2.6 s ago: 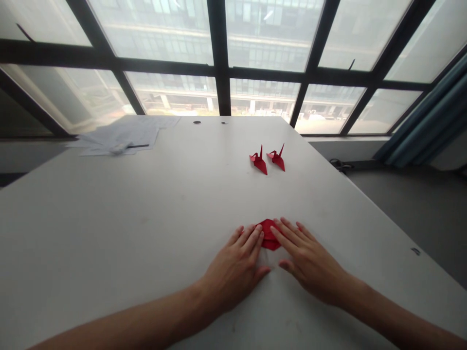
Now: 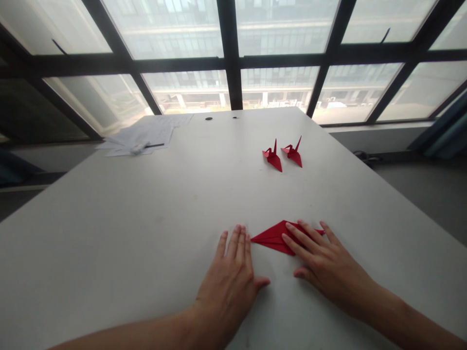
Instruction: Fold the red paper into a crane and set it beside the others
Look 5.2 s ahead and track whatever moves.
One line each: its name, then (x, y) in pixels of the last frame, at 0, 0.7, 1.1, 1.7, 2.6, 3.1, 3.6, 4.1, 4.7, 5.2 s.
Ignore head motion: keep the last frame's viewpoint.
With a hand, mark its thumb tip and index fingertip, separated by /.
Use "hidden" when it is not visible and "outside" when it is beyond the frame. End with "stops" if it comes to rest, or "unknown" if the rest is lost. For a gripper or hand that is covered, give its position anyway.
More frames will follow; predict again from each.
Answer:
red folded origami paper: (283, 236) (283, 237) (282, 237) (282, 237) (285, 236) (282, 249) (283, 253) stops
left hand: (269, 277)/(251, 239) (255, 238)/(256, 241) (268, 253)/(272, 233) (284, 294)/(276, 240) (292, 303)/(283, 243) (279, 268)/(278, 238) (278, 270)/(278, 237) (279, 272)/(278, 235) (266, 246)/(270, 222) (272, 265)/(281, 233)
right hand: (296, 264)/(282, 239) (295, 262)/(282, 237) (294, 263)/(283, 237) (293, 262)/(282, 237) (294, 262)/(282, 238) (294, 271)/(286, 257) (293, 287)/(283, 263) (293, 290)/(283, 265) (294, 293)/(283, 264) (297, 281)/(285, 266)

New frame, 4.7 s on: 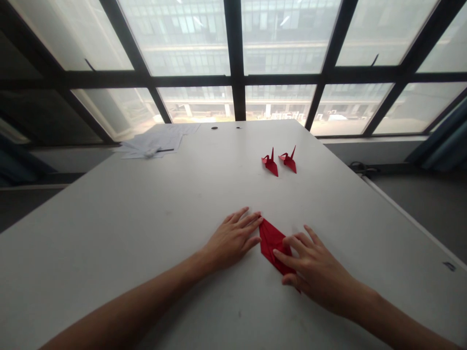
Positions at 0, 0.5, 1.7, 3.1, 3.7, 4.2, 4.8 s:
red folded origami paper: (275, 245) (276, 246) (275, 249) (267, 253) (267, 246) stops
left hand: (260, 239)/(265, 219) (264, 254)/(274, 227) (262, 249)/(272, 227) (264, 250)/(275, 241) (274, 274)/(271, 256) (264, 253)/(268, 259) (263, 249)/(267, 253)
right hand: (283, 280)/(274, 255) (285, 268)/(275, 256) (285, 270)/(270, 256) (289, 252)/(274, 251) (280, 259)/(278, 253) (282, 247)/(281, 250) (285, 244)/(288, 248)

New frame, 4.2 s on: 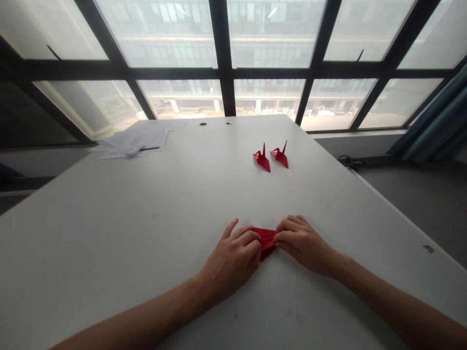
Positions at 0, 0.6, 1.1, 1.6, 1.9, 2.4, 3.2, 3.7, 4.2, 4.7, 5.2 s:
left hand: (258, 251)/(262, 256) (257, 247)/(261, 250) (259, 242)/(258, 247) (258, 241)/(256, 247) (258, 241)/(257, 247) (258, 240)/(257, 243) (256, 244)/(271, 239) (259, 246)/(272, 242) stops
right hand: (276, 243)/(275, 246) (279, 239)/(282, 243) (281, 234)/(284, 238) (284, 233)/(286, 237) (283, 233)/(286, 236) (286, 225)/(288, 230) (284, 228)/(288, 232) (285, 226)/(289, 231) (285, 227)/(288, 229) (287, 228)/(290, 231) (293, 233)/(284, 225)

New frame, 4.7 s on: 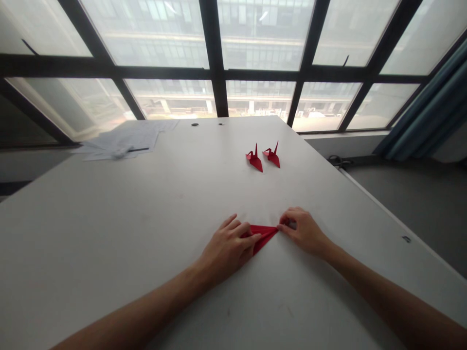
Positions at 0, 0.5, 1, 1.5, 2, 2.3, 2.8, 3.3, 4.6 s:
left hand: (253, 242)/(263, 240) (253, 243)/(264, 239) (251, 243)/(260, 238) (251, 245)/(255, 247) (251, 244)/(258, 245) (250, 242)/(260, 242) (248, 239)/(261, 233) (250, 240)/(261, 231) (251, 244)/(259, 247)
right hand: (279, 226)/(281, 228) (285, 230)/(276, 223) (274, 260)/(266, 236) (274, 260)/(266, 236) (273, 263)/(266, 238) (272, 262)/(265, 237) (274, 263)/(265, 237) (272, 260)/(265, 239) (282, 253)/(277, 225)

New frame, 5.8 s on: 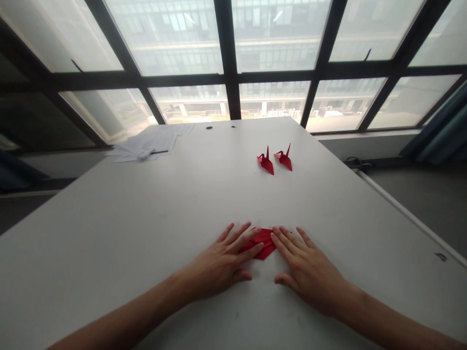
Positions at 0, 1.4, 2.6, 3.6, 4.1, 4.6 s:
red folded origami paper: (263, 242) (261, 244) (262, 243) (262, 266) (269, 239) (266, 241)
left hand: (252, 278)/(267, 247) (255, 300)/(255, 248) (250, 249)/(256, 232) (256, 265)/(254, 249) (256, 241)/(259, 245) (261, 261)/(262, 251)
right hand: (274, 278)/(270, 236) (274, 274)/(269, 236) (275, 271)/(269, 235) (283, 256)/(280, 253) (285, 239)/(278, 241) (285, 252)/(275, 246)

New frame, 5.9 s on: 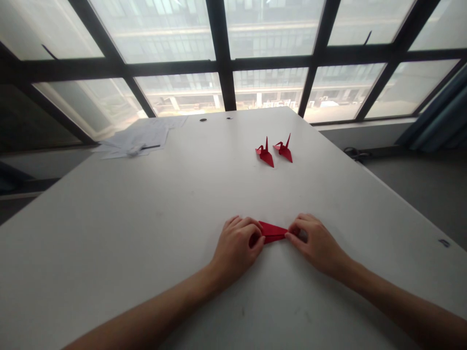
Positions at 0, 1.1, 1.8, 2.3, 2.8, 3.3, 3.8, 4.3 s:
right hand: (288, 233)/(291, 240) (294, 231)/(296, 237) (298, 226)/(301, 233) (287, 264)/(281, 238) (289, 270)/(289, 234) (291, 252)/(295, 224) (280, 276)/(275, 237) (279, 274)/(275, 237)

